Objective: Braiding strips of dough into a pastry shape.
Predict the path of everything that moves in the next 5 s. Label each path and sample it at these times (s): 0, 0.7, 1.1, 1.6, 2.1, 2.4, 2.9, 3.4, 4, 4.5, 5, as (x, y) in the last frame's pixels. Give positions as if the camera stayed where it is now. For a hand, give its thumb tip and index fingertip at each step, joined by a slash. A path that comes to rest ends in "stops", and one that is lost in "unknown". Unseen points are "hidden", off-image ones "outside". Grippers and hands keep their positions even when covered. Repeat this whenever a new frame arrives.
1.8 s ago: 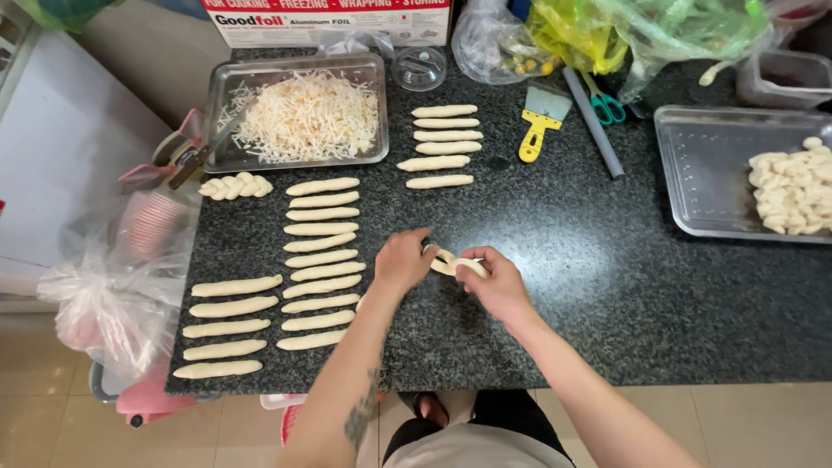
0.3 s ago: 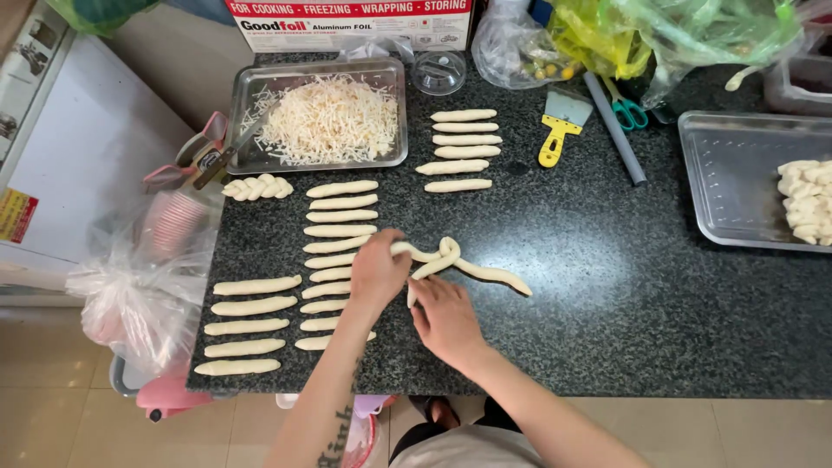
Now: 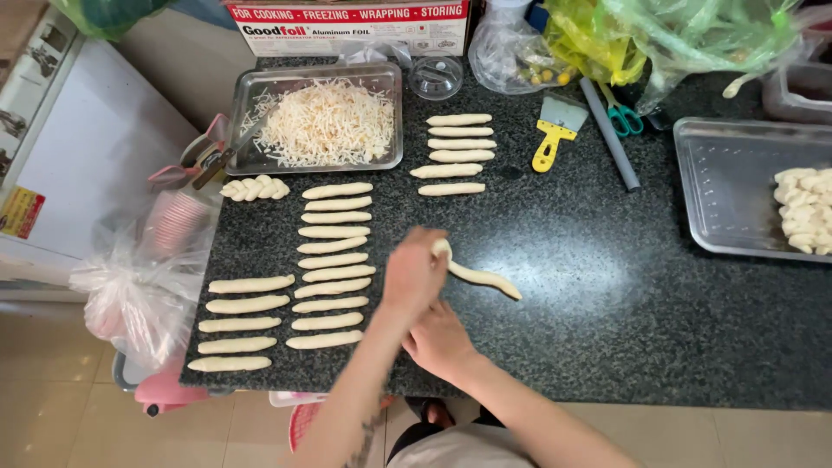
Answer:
braided dough: (449, 261) (448, 263) (441, 263) (439, 271) (440, 268) (446, 272) (443, 272) stops
left hand: (443, 260)/(445, 241) (476, 314)/(476, 288) (442, 307)/(449, 287) (403, 281)/(400, 273) (444, 303)/(449, 285) (457, 310)/(464, 293) (467, 319)/(468, 296) (426, 349)/(432, 335) (446, 312)/(444, 302) (450, 316)/(452, 312) (444, 331)/(445, 314)
right hand: (405, 334)/(405, 319) (492, 271)/(500, 260) (448, 275)/(451, 260) (421, 308)/(418, 290) (424, 354)/(422, 330) (483, 314)/(488, 284) (465, 292)/(469, 280) (435, 320)/(429, 304) (440, 339)/(440, 317) (462, 310)/(470, 304) (449, 313)/(447, 312)

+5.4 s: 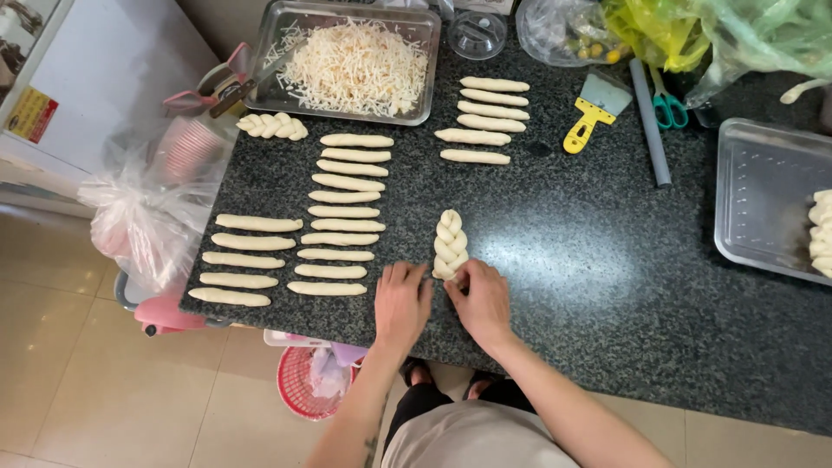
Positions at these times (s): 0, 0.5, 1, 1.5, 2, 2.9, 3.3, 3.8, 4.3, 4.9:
braided dough: (450, 244) (449, 250) (446, 250) (452, 250) (453, 247) (450, 245) (450, 245) (450, 247) (450, 248) (446, 263)
left hand: (428, 285)/(426, 271) (444, 296)/(443, 294) (452, 304)/(450, 290) (455, 303)/(456, 288) (457, 311)/(456, 290) (455, 286)/(451, 282) (457, 305)/(454, 282) (441, 318)/(445, 303) (455, 222)/(443, 204) (450, 272)/(451, 245)
right hand: (445, 285)/(459, 283) (447, 287)/(458, 289) (466, 298)/(460, 286) (462, 292)/(468, 293) (457, 292)/(455, 289) (466, 288)/(469, 289) (461, 287)/(463, 287) (451, 284)/(469, 285) (446, 284)/(466, 282) (451, 293)/(466, 283)

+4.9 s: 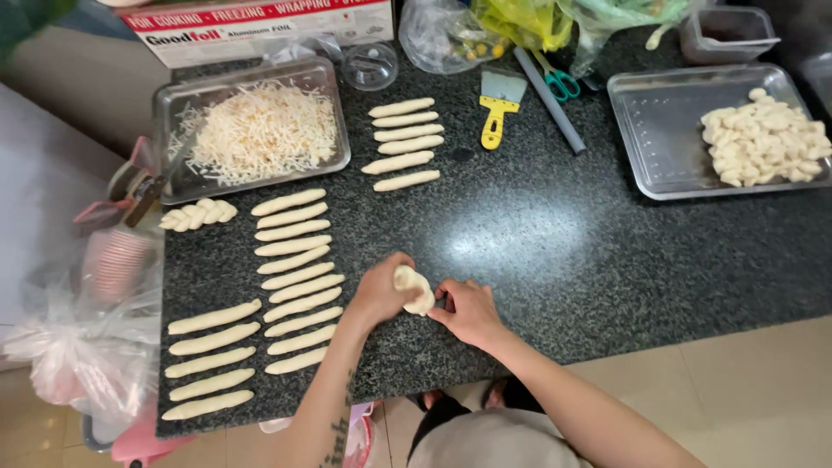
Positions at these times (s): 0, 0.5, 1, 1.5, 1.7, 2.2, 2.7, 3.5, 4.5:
braided dough: (415, 289) (481, 241) (596, 240) (610, 224) (599, 216) (412, 268) (211, 264) (190, 238) (191, 236)
left hand: (421, 296)/(414, 270) (502, 243)/(476, 223) (606, 241)/(583, 223) (620, 220)/(592, 206) (610, 214)/(588, 203) (403, 278)/(385, 262) (176, 265)/(163, 256) (157, 232)/(132, 219) (184, 344)/(171, 317)
right hand: (429, 315)/(439, 301) (534, 219)/(502, 230) (641, 223)/(618, 224) (657, 206)/(635, 202) (645, 198)/(619, 194) (446, 262)/(425, 245) (213, 259)/(226, 246) (193, 233)/(206, 218) (368, 229)/(365, 222)

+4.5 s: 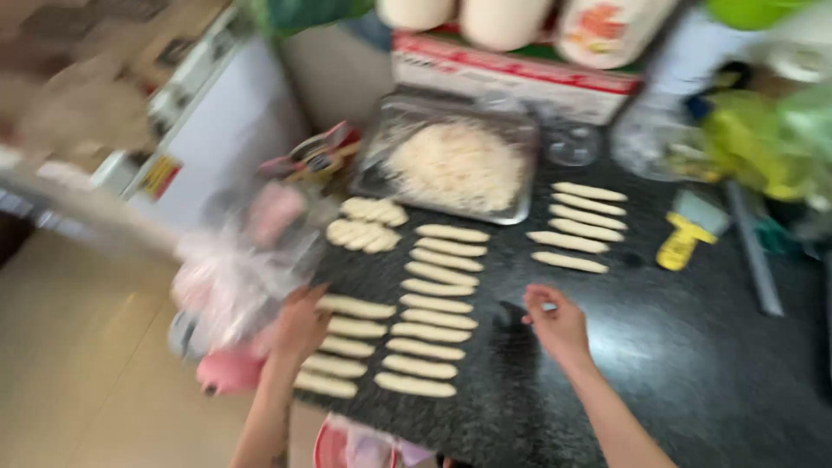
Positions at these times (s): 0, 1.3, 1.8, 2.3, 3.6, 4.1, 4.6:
dough strip: (354, 307) (679, 385) (697, 403) (675, 349) (685, 375) (702, 430) (685, 400)
left hand: (322, 314)/(324, 285) (666, 371)/(645, 356) (731, 408)/(713, 373) (709, 310)/(685, 272) (696, 351)/(684, 311) outside/(722, 427) (692, 410)/(685, 367)
right hand: (531, 304)/(527, 293) outside (719, 412)/(714, 369) (691, 309)/(716, 278) (704, 350)/(706, 320) outside/(717, 430) (707, 413)/(697, 370)

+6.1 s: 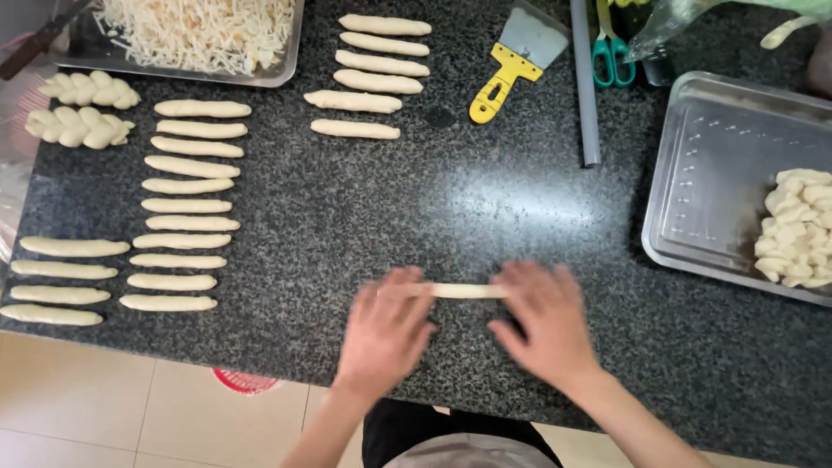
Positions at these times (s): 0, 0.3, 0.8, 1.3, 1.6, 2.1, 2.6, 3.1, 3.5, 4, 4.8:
dough strip: (462, 291) (468, 296) (385, 287) (323, 266) stops
dough strip: (74, 247) (74, 247) (74, 247) (74, 247) (74, 247) (74, 247) (74, 247) (71, 259) (80, 245) (534, 333) hidden
left hand: (427, 321)/(428, 283) (405, 316)/(404, 296) (339, 361)/(328, 351) (287, 345)/(272, 340) (296, 344)/(279, 333) (262, 381)/(230, 348) (7, 249)/outside (23, 278)/(31, 240) (121, 279)/(124, 241) (472, 326)/(475, 303) (512, 242)/(484, 197)
right hand: (492, 320)/(492, 276) (530, 314)/(534, 299) (422, 243)/(419, 237) (321, 201)/(321, 195) (328, 198)/(326, 188) (326, 224)/(316, 195) (328, 211)/(323, 183) (353, 220)/(353, 205) (480, 259)/(469, 249) (645, 222)/(640, 203) (511, 245)/(530, 203)

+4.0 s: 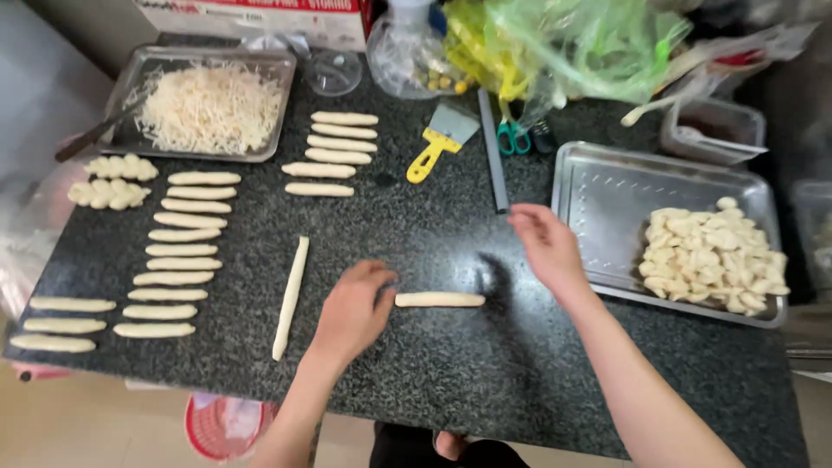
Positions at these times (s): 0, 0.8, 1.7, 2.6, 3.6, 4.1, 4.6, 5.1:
dough strip: (439, 300) hidden (431, 255) (432, 287) (433, 276) (455, 307) (405, 315) (289, 285)
left hand: (391, 295)/(395, 281) (435, 252)/(412, 219) (435, 248)/(432, 214) (430, 319)/(432, 290) (437, 280)/(420, 248) (402, 334)/(400, 304) (374, 341)/(372, 324) (321, 339)/(317, 322)
right hand: (517, 221)/(513, 210) (438, 259)/(450, 226) (445, 259)/(442, 226) (447, 317)/(441, 282) (451, 279)/(451, 247) (506, 308)/(504, 294) (461, 285)/(455, 276) (317, 239)/(313, 237)

